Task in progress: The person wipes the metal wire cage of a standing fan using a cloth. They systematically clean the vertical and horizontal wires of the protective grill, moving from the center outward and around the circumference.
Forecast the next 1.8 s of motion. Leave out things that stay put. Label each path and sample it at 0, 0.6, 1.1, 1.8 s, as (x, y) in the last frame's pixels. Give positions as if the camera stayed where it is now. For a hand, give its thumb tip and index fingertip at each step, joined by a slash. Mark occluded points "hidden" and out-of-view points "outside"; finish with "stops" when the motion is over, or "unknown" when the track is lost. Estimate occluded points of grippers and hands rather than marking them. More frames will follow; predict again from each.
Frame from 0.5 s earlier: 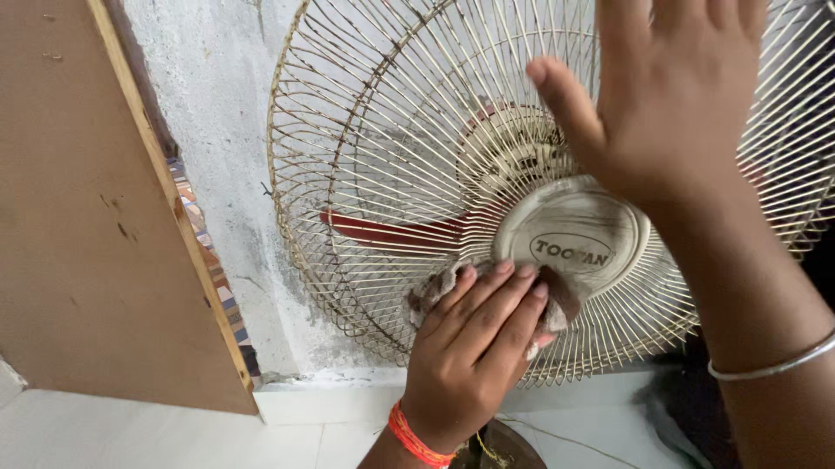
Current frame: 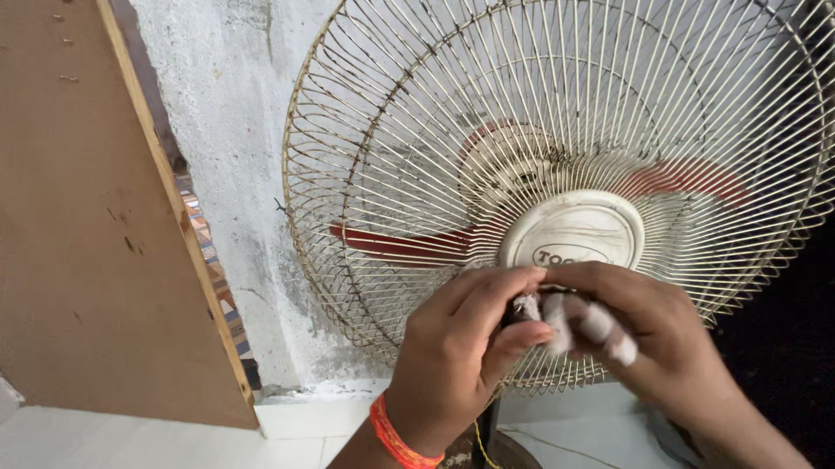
brown and white zigzag cloth: (568, 323) (631, 293) (574, 164) (533, 14)
left hand: (548, 326)/(530, 264) (505, 311)/(479, 263) (546, 230)/(481, 121) outside
right hand: (572, 332)/(556, 270) (766, 191)/(714, 209) (582, 155)/(711, 51) outside

